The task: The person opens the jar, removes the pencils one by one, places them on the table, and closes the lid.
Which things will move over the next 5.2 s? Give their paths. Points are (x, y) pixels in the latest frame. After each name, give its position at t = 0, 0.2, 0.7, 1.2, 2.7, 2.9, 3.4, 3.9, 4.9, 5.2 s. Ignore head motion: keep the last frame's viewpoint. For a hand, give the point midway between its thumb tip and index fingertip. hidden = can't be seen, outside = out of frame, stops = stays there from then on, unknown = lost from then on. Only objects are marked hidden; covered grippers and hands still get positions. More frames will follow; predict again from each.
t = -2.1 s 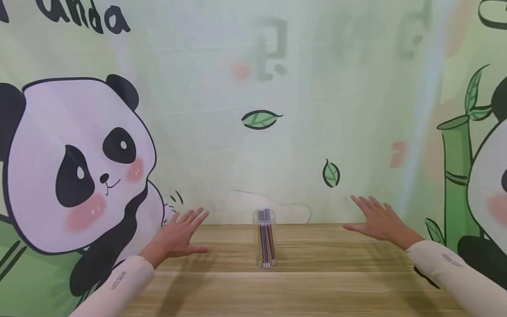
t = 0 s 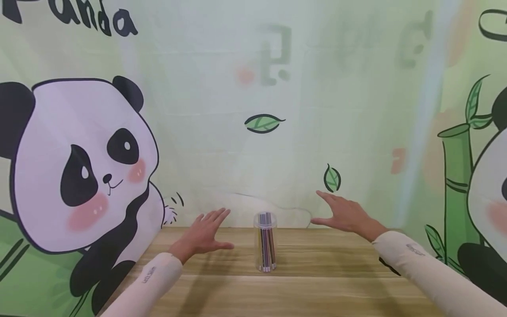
right hand: (307, 203) (302, 202) (291, 202) (282, 206) (262, 217) stops

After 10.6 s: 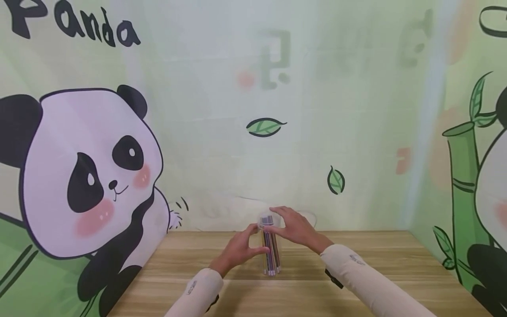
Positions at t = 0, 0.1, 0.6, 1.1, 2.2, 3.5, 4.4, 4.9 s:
clear round plastic lid: (269, 218) (271, 217) (283, 214) (296, 220) (297, 246) (293, 265) stops
right hand: (264, 214) (265, 213) (276, 209) (286, 213) (290, 239) (286, 258) (287, 231) (287, 215)

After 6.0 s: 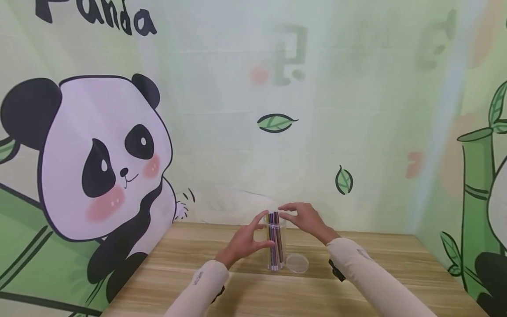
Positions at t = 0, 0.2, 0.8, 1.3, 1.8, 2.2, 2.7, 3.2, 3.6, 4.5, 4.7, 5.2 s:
red striped pencil: hidden hidden (278, 240) (277, 239) (278, 233) (278, 223) (280, 213) (283, 203) (284, 194) (309, 211) (312, 225) (313, 250)
right hand: (275, 208) (273, 209) (271, 211) (271, 211) (272, 201) (273, 193) (276, 183) (281, 171) (283, 164) (301, 179) (304, 192) (303, 213)

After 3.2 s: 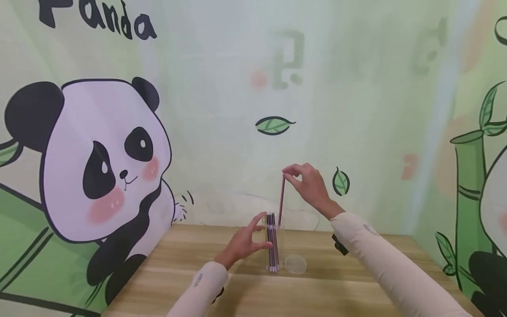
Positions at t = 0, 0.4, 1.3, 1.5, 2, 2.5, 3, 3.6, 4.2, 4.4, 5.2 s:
red striped pencil: (281, 203) (282, 195) (307, 212) (310, 225) (311, 250) (312, 259) (312, 268) (311, 273) stops
right hand: (279, 173) (281, 165) (299, 180) (301, 193) (301, 214) (301, 222) (301, 232) (301, 242) (300, 242) (301, 241) (301, 230)

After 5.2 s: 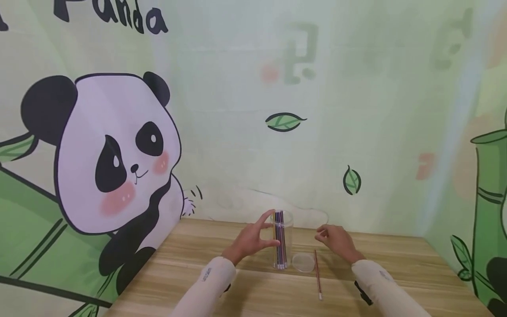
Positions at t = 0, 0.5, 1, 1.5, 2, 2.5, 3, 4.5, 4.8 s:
dark striped pencil: hidden hidden hidden hidden hidden hidden (283, 238) (284, 227) (285, 221)
right hand: (309, 229) (306, 216) (299, 207) (290, 202) (282, 203) (278, 207) (276, 209) (278, 197) (280, 193)

